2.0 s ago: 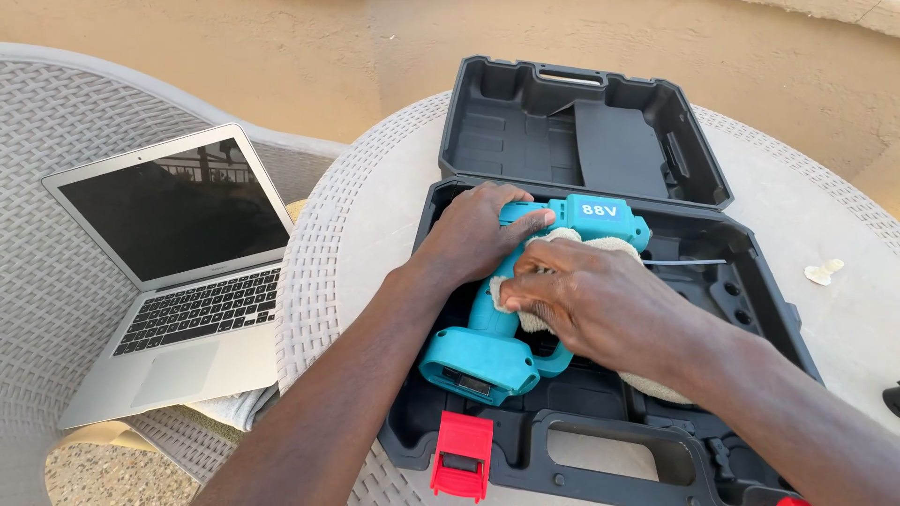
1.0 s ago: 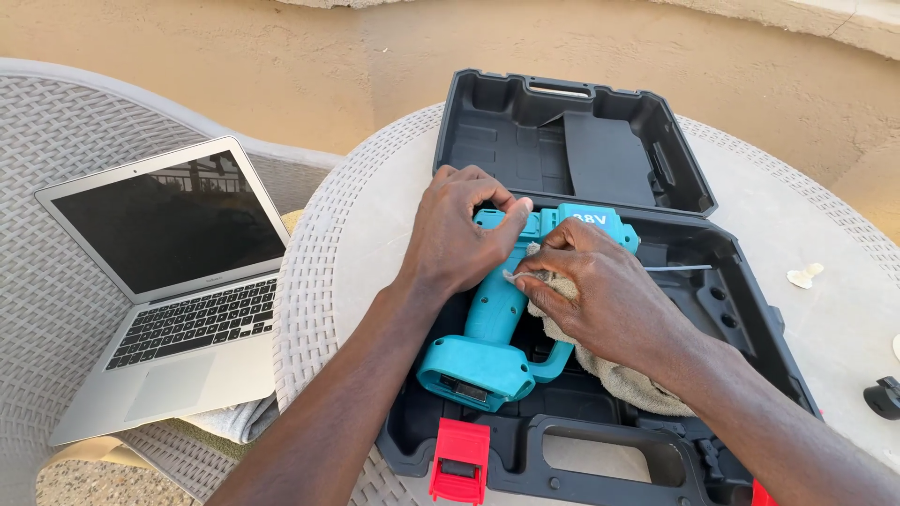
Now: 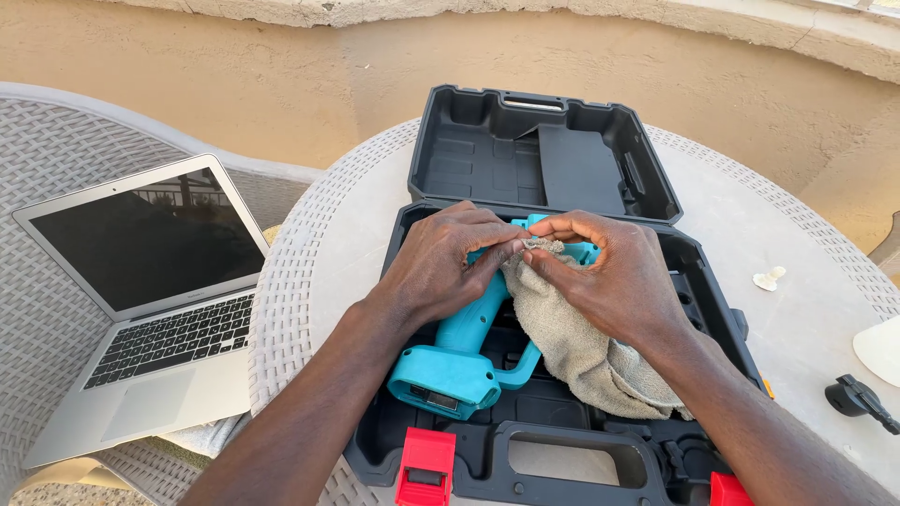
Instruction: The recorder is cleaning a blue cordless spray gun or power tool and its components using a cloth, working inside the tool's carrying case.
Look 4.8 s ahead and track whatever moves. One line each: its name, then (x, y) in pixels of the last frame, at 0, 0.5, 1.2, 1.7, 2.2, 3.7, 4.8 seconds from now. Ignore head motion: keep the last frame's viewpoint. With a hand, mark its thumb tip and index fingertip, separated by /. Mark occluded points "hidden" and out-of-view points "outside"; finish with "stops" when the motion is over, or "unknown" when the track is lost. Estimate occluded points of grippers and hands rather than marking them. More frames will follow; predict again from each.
beige cleaning cloth: (579, 344) (574, 338) (578, 364) (579, 375) (577, 376) (569, 382) (573, 376)
left hand: (508, 251)/(525, 235) (514, 251)/(518, 245) (472, 197)/(482, 226) (454, 184)/(470, 213) (449, 180)/(467, 208) (509, 244)/(484, 218) (505, 235)/(480, 215)
right hand: (528, 259)/(532, 235) (543, 237)/(524, 235) (484, 294)/(477, 281) (457, 323)/(451, 317) (454, 319)/(444, 311) (461, 315)/(447, 292) (468, 317)/(479, 318)

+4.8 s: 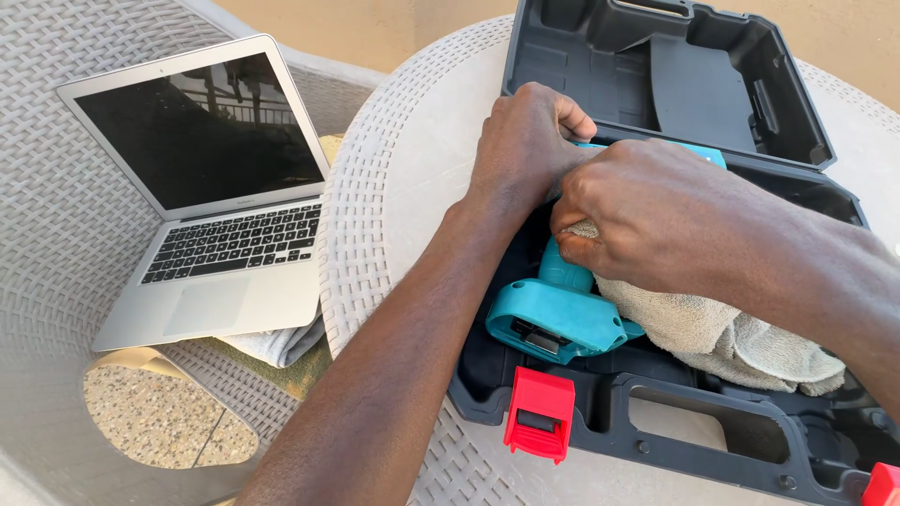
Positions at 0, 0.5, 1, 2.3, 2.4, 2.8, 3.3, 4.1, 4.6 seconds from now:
beige cleaning cloth: (696, 326) (670, 339) (673, 340) (675, 342) (678, 342) (676, 344) (692, 330) (679, 339) (671, 316)
right hand: (572, 247)/(578, 250) (569, 235)/(573, 222) (577, 252)/(580, 243) (584, 244)/(569, 246) (582, 250)/(563, 242) (575, 255)/(560, 244) (562, 252)/(573, 227) (592, 236)/(578, 221) (599, 222)/(616, 208)

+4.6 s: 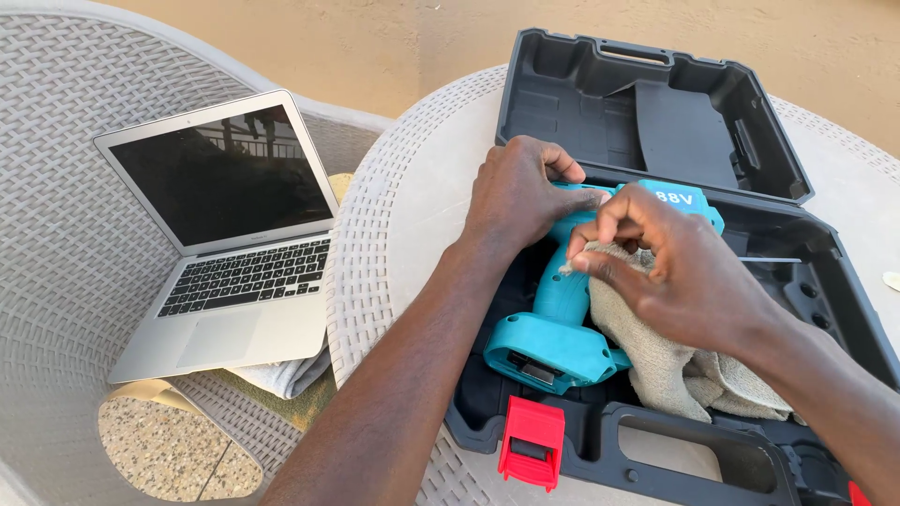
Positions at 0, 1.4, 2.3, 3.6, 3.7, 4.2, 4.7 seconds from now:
beige cleaning cloth: (661, 349) (663, 352) (651, 355) (644, 352) (644, 353) (647, 364) (649, 366)
right hand: (587, 258)/(603, 245) (600, 285)/(589, 262) (615, 311)/(601, 270) (615, 332)/(592, 286) (607, 328)/(590, 288) (607, 321)/(593, 292) (599, 316)/(587, 290)

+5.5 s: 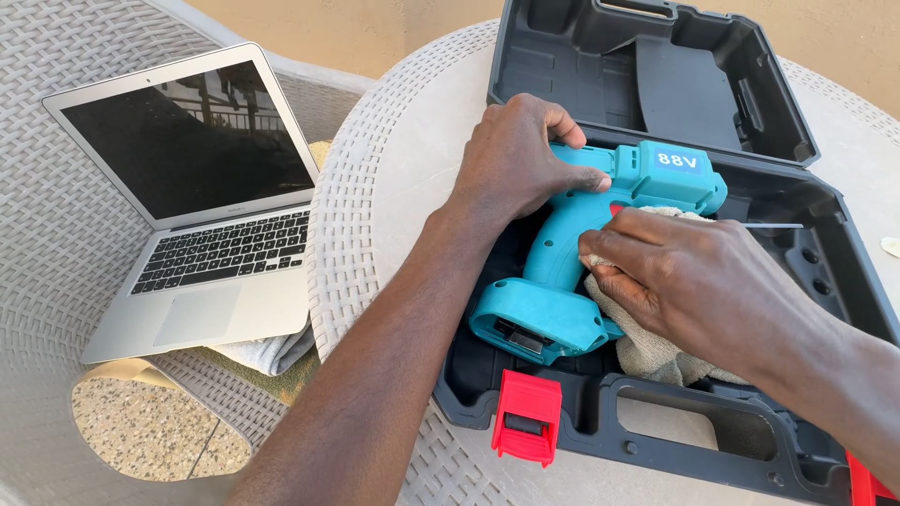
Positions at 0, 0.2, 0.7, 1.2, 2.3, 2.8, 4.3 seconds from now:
beige cleaning cloth: (647, 337) (642, 335) (642, 333) (644, 326) (648, 337) (651, 334) (661, 309)
right hand: (587, 286)/(583, 248) (607, 285)/(590, 256) (625, 274)/(581, 244) (610, 288)/(588, 258) (596, 263)/(580, 247) (621, 277)/(571, 248) (621, 263)/(635, 215)

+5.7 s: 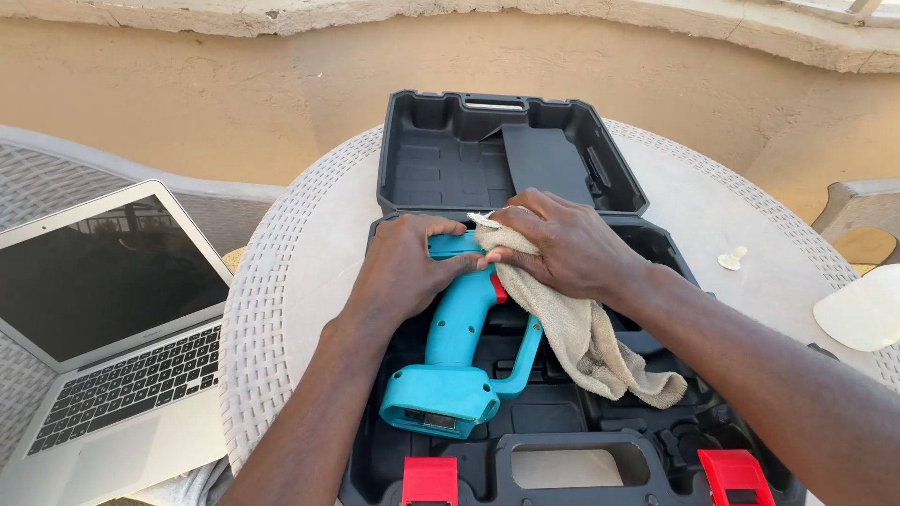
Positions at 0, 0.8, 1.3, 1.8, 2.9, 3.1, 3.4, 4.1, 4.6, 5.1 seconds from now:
beige cleaning cloth: (577, 323) (546, 311) (539, 325) (543, 326) (554, 322) (562, 318) (554, 325) (555, 331) (554, 337) (547, 342)
left hand: (483, 268)/(462, 230) (486, 266)/(460, 224) (474, 266)/(463, 232) (475, 268)/(454, 213) (490, 273)/(458, 219) (491, 271)/(458, 220) (491, 274)/(460, 223) (474, 246)/(462, 223) (465, 240)/(461, 223) (464, 243)/(459, 226)
right hand: (493, 257)/(498, 222) (505, 249)/(515, 217) (470, 244)/(486, 225) (479, 241)/(477, 216) (537, 271)/(536, 245) (556, 271)/(552, 247) (522, 281)/(518, 258) (526, 276)/(518, 246) (515, 285)/(509, 261) (503, 288)/(506, 259)

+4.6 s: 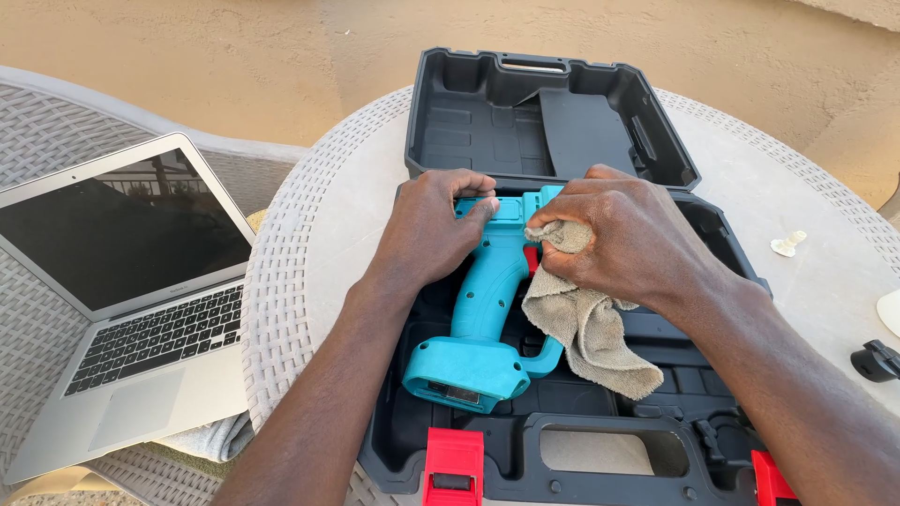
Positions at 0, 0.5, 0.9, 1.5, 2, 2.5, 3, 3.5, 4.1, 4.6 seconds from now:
beige cleaning cloth: (582, 312) (575, 317) (573, 308) (576, 324) (564, 353) (570, 348) (564, 327) (561, 338) (567, 355) (564, 366)
left hand: (493, 206)/(489, 188) (492, 209)/(487, 192) (492, 208)/(488, 188) (472, 191)/(488, 188) (471, 194)/(487, 191) (474, 196)/(490, 192) stops
right hand: (544, 256)/(538, 230) (531, 259)/(535, 228) (522, 248)/(529, 218) (500, 268)/(481, 252) (491, 319)/(465, 312) (501, 307)/(484, 298) (481, 279)/(484, 252) (472, 280)/(462, 280) (496, 296)/(472, 289) (459, 307)/(458, 301)

